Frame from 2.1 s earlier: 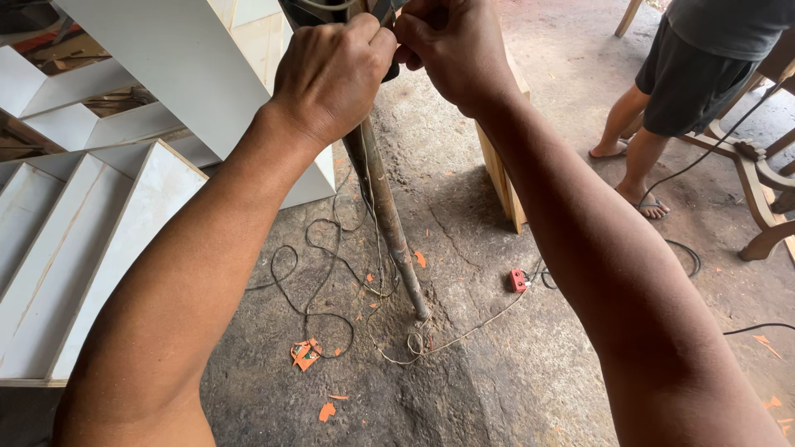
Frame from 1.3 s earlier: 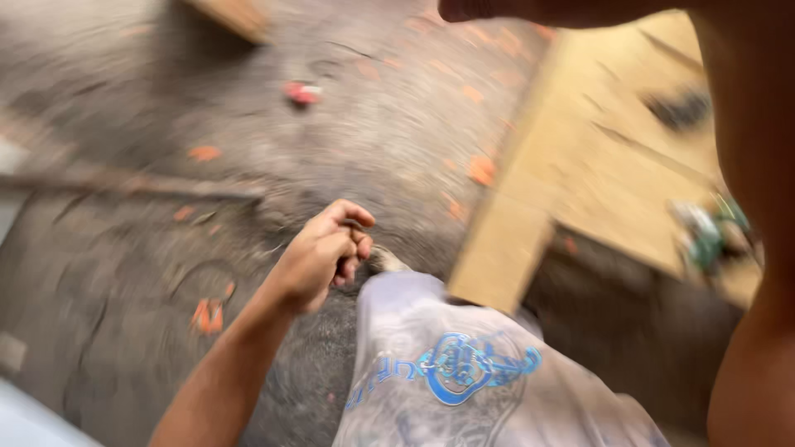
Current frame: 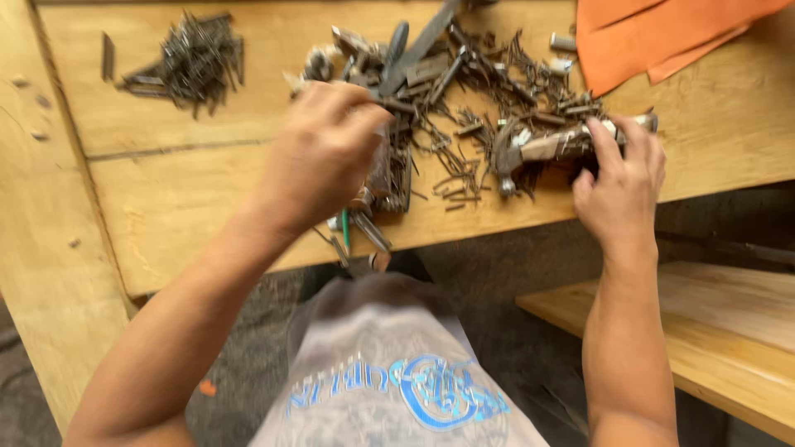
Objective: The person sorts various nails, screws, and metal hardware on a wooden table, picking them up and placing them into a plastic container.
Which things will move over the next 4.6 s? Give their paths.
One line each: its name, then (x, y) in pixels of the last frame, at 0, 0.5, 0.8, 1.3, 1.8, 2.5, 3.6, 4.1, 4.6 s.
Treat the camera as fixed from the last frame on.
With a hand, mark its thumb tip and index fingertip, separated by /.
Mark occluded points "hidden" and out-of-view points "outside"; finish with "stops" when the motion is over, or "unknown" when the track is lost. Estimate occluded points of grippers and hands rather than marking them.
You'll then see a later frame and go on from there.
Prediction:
claw hammer: (571, 142) (596, 200) (678, 212) (683, 236) stops
wooden-handled chisel: (379, 168) (309, 127) (283, 95) (311, 129) (231, 78) (81, 75) hidden outside outside
left hand: (365, 128)/(374, 123) (353, 193)/(351, 174) (332, 168)/(287, 79) (345, 200)/(322, 120) (251, 116)/(243, 23) (68, 61)/outside outside (225, 25)/(196, 15) (244, 127)/(233, 78)
right hand: (586, 170)/(590, 127) (612, 232)/(628, 196) (669, 240)/(691, 233) (658, 174)/(690, 139) outside (234, 40)/outside outside outside unknown

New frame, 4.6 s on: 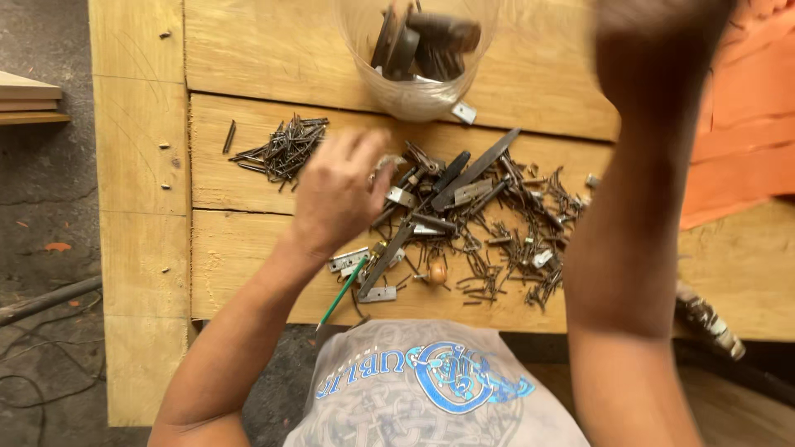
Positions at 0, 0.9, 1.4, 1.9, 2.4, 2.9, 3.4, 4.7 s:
black-handled screwdriver: (452, 170) (452, 170) (497, 178) (469, 129) (428, 61) stops
left hand: (382, 159)/(386, 124) (440, 188)/(430, 162) (435, 180)/(438, 155) (452, 67)/(463, 38) (433, 189)/(432, 167) (429, 209)/(427, 191) (460, 65)/(460, 41) (413, 206)/(422, 180)

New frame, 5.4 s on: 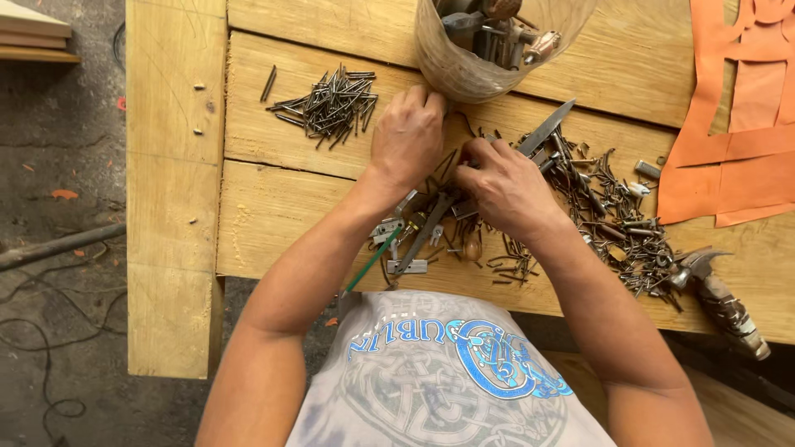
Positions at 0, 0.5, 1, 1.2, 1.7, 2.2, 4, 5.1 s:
flat metal file: (425, 232) (425, 232) (425, 232) (425, 234) (453, 141) (493, 6) hidden hidden
left hand: (431, 116)/(428, 110) (473, 64)/(456, 25) (394, 211)/(415, 201) (409, 208)/(417, 190) (414, 183)/(417, 178) (458, 183)/(450, 98) (533, 33)/(520, 18) (384, 229)/(397, 222)
right hand: (478, 187)/(461, 177) (480, 181)/(474, 173) (486, 132)/(490, 114) (462, 214)/(444, 189) (494, 207)/(494, 200) (556, 72)/(591, 9) (483, 228)/(491, 221) unknown

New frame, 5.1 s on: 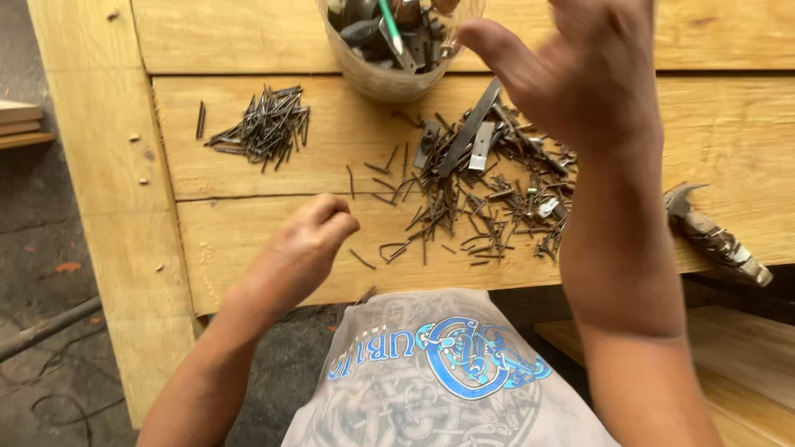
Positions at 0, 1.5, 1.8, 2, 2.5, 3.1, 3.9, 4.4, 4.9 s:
long silver metal plate: (481, 145) outside outside outside outside hidden hidden hidden hidden
left hand: (343, 231)/(354, 223) (402, 22)/(396, 29) outside (483, 88)/(481, 85) (536, 228)/(536, 223) (420, 24)/outside (359, 27)/(343, 10) (393, 13)/(407, 9) (469, 175)/(466, 170)

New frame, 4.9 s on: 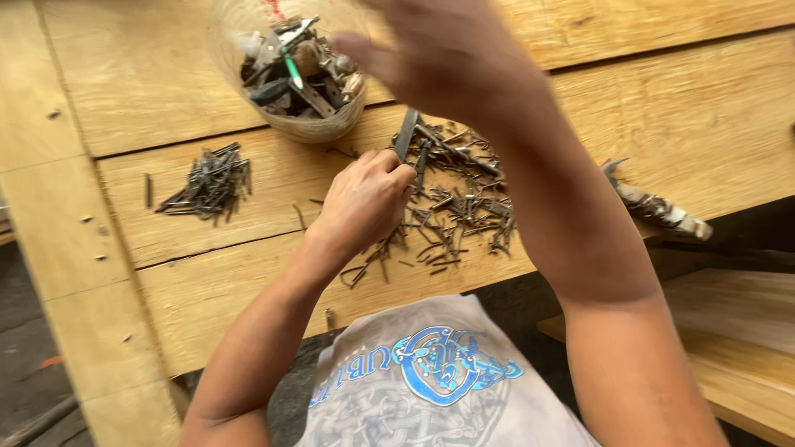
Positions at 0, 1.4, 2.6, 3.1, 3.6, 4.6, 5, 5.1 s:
left hand: (407, 188)/(405, 184) (477, 184)/(481, 173) (498, 177)/(500, 188) unknown
right hand: (399, 48)/outside (536, 162)/(545, 163) (548, 165)/(550, 152) (520, 132)/(522, 133) (427, 86)/(424, 51) (563, 258)/(562, 246) (432, 267)/(431, 252) (434, 265)/(443, 261)

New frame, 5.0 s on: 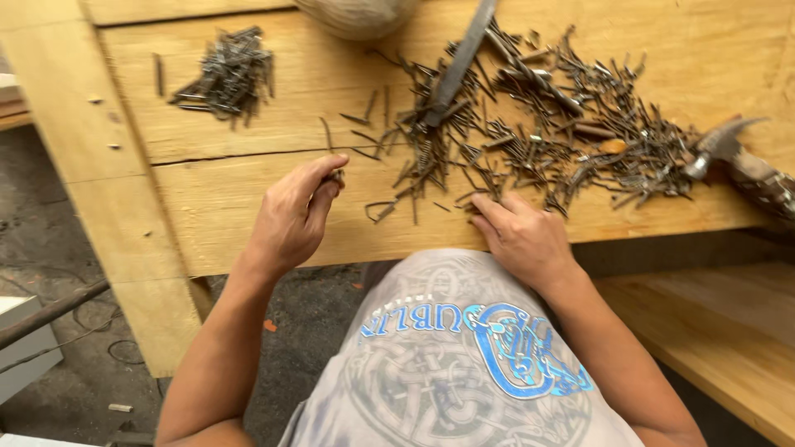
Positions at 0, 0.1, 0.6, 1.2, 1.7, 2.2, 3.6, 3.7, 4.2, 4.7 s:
left hand: (329, 188)/(332, 171) (310, 155)/(305, 143) (370, 135)/(369, 128) (401, 82)/(392, 76) (377, 92)/(370, 114) (434, 66)/(420, 73) (409, 118)/(404, 110) (461, 147)/(458, 134) (478, 170)/(471, 155) (463, 8)/outside
right hand: (479, 221)/(481, 204) (481, 219)/(492, 216) (537, 201)/(508, 201) outside/(531, 14) unknown

